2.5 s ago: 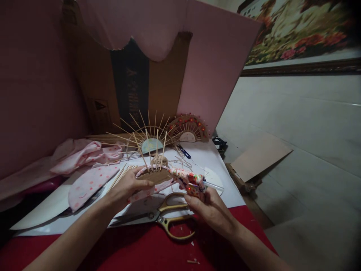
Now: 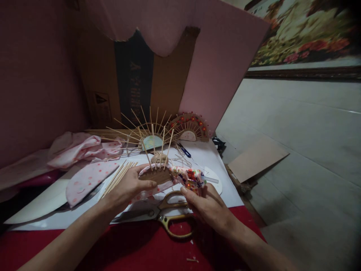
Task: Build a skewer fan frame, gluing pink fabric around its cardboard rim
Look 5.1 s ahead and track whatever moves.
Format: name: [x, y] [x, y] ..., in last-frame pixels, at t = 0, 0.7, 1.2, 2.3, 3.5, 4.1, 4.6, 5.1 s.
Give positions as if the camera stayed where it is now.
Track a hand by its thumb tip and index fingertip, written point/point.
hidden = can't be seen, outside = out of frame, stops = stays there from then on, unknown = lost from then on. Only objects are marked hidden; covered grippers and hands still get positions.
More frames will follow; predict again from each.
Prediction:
cardboard fan frame with pink fabric rim and skewers: [155, 178] [155, 179] [155, 176] [148, 164] [150, 165] [163, 179] [164, 182] [165, 182]
floral patterned hot glue gun: [191, 178] [189, 178] [193, 176] [199, 174] [223, 181] stops
wooden skewer: hidden hidden hidden hidden [181, 150] [188, 149] [182, 157] [181, 158]
left hand: [160, 185]/[164, 170] [159, 185]/[163, 172] [159, 184]/[161, 171] [152, 170]/[148, 163] [152, 172]/[150, 165] [164, 187]/[167, 173] [166, 190]/[167, 177] [167, 189]/[167, 176]
right hand: [182, 188]/[179, 200] [181, 186]/[182, 201] [184, 190]/[189, 206] [199, 184]/[196, 180] [181, 157]/[181, 162] [179, 161]/[179, 165] [176, 163]/[177, 168] [175, 163]/[175, 169]

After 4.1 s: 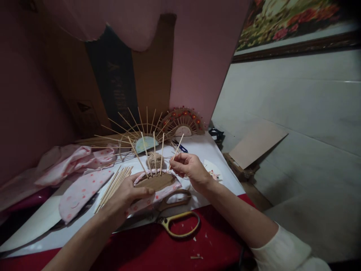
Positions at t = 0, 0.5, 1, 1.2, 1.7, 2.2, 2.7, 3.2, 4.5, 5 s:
wooden skewer: [178, 147] [174, 156] [173, 158] [173, 158] [173, 158] [173, 158] [173, 157] [170, 152] stops
right hand: [170, 161]/[172, 164] [167, 163]/[170, 168] [166, 163]/[168, 169] [165, 164]/[169, 169] [165, 164]/[172, 169] [167, 165]/[171, 169] [166, 165]/[171, 170] [164, 166]/[163, 168] [163, 174]/[165, 166] [165, 171]/[162, 168]

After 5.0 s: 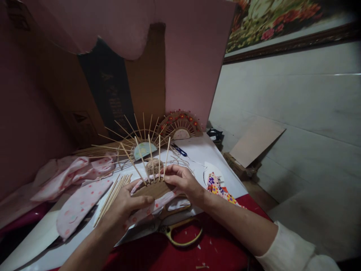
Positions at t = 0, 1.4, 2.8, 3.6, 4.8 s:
cardboard fan frame with pink fabric rim and skewers: [152, 191] [153, 189] [134, 173] [140, 176] [142, 179]
wooden skewer: [166, 157] [166, 160] [139, 144] [146, 149] [148, 151]
left hand: [157, 197]/[156, 181] [156, 196]/[157, 183] [138, 180]/[132, 173] [143, 183]/[139, 174] [144, 186]/[142, 174]
right hand: [163, 178]/[160, 175] [182, 152]/[182, 156] [175, 162]/[172, 165] [180, 157]/[181, 159] [190, 158]/[187, 155]

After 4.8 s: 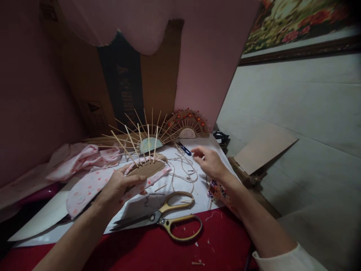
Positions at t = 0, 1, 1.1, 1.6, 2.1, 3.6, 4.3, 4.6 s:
cardboard fan frame with pink fabric rim and skewers: [147, 171] [129, 160] [127, 159] [149, 174] [157, 179] [162, 187] stops
wooden skewer: [155, 145] [135, 131] [132, 130] [160, 147] [169, 154] [178, 160] stops
wooden skewer: hidden hidden [114, 198] [187, 157] [192, 157] [186, 166] stops
left hand: [148, 178]/[147, 167] [131, 169]/[128, 158] [129, 168]/[126, 157] [151, 182]/[151, 172] [161, 186]/[160, 173] [165, 194]/[165, 183] stops

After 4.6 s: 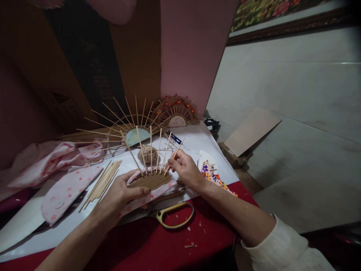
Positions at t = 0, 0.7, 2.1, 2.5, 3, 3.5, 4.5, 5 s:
cardboard fan frame with pink fabric rim and skewers: [151, 182] [148, 178] [147, 180] [148, 180] [148, 179] [146, 176] [146, 181] [145, 181]
floral patterned hot glue gun: [209, 172] [209, 172] [209, 172] [209, 172] [209, 172] [210, 173] [192, 180] [189, 178]
wooden skewer: [166, 152] [161, 149] [162, 147] [162, 148] [162, 148] [160, 145] [162, 148] [163, 149]
left hand: [154, 189]/[154, 176] [152, 184]/[149, 168] [149, 187]/[151, 171] [150, 187]/[151, 171] [150, 186]/[151, 171] [152, 182]/[148, 168] [152, 187]/[153, 170] [151, 187]/[154, 169]
right hand: [166, 158]/[171, 162] [171, 150]/[172, 156] [161, 166]/[165, 171] [163, 167]/[165, 171] [165, 162]/[165, 166] [211, 184]/[216, 173] [185, 191]/[176, 190] [183, 188]/[172, 186]

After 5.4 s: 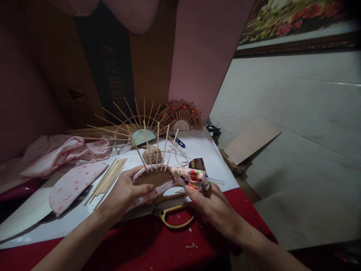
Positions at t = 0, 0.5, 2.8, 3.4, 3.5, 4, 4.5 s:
cardboard fan frame with pink fabric rim and skewers: [153, 179] [155, 178] [154, 178] [154, 178] [154, 179] [143, 167] [135, 160]
floral patterned hot glue gun: [193, 178] [197, 178] hidden [210, 168] [214, 166] [207, 179] [205, 178]
wooden skewer: [171, 150] [171, 149] [170, 148] [171, 149] [170, 150] [156, 138] [143, 130]
wooden skewer: hidden hidden hidden hidden hidden [173, 176] [165, 175]
left hand: [160, 186]/[161, 169] [161, 185]/[162, 168] [160, 185]/[160, 170] [160, 185]/[161, 170] [159, 185]/[160, 171] [149, 174]/[144, 165] [139, 166]/[132, 159]
right hand: [189, 192]/[178, 185] [195, 197]/[185, 194] unknown

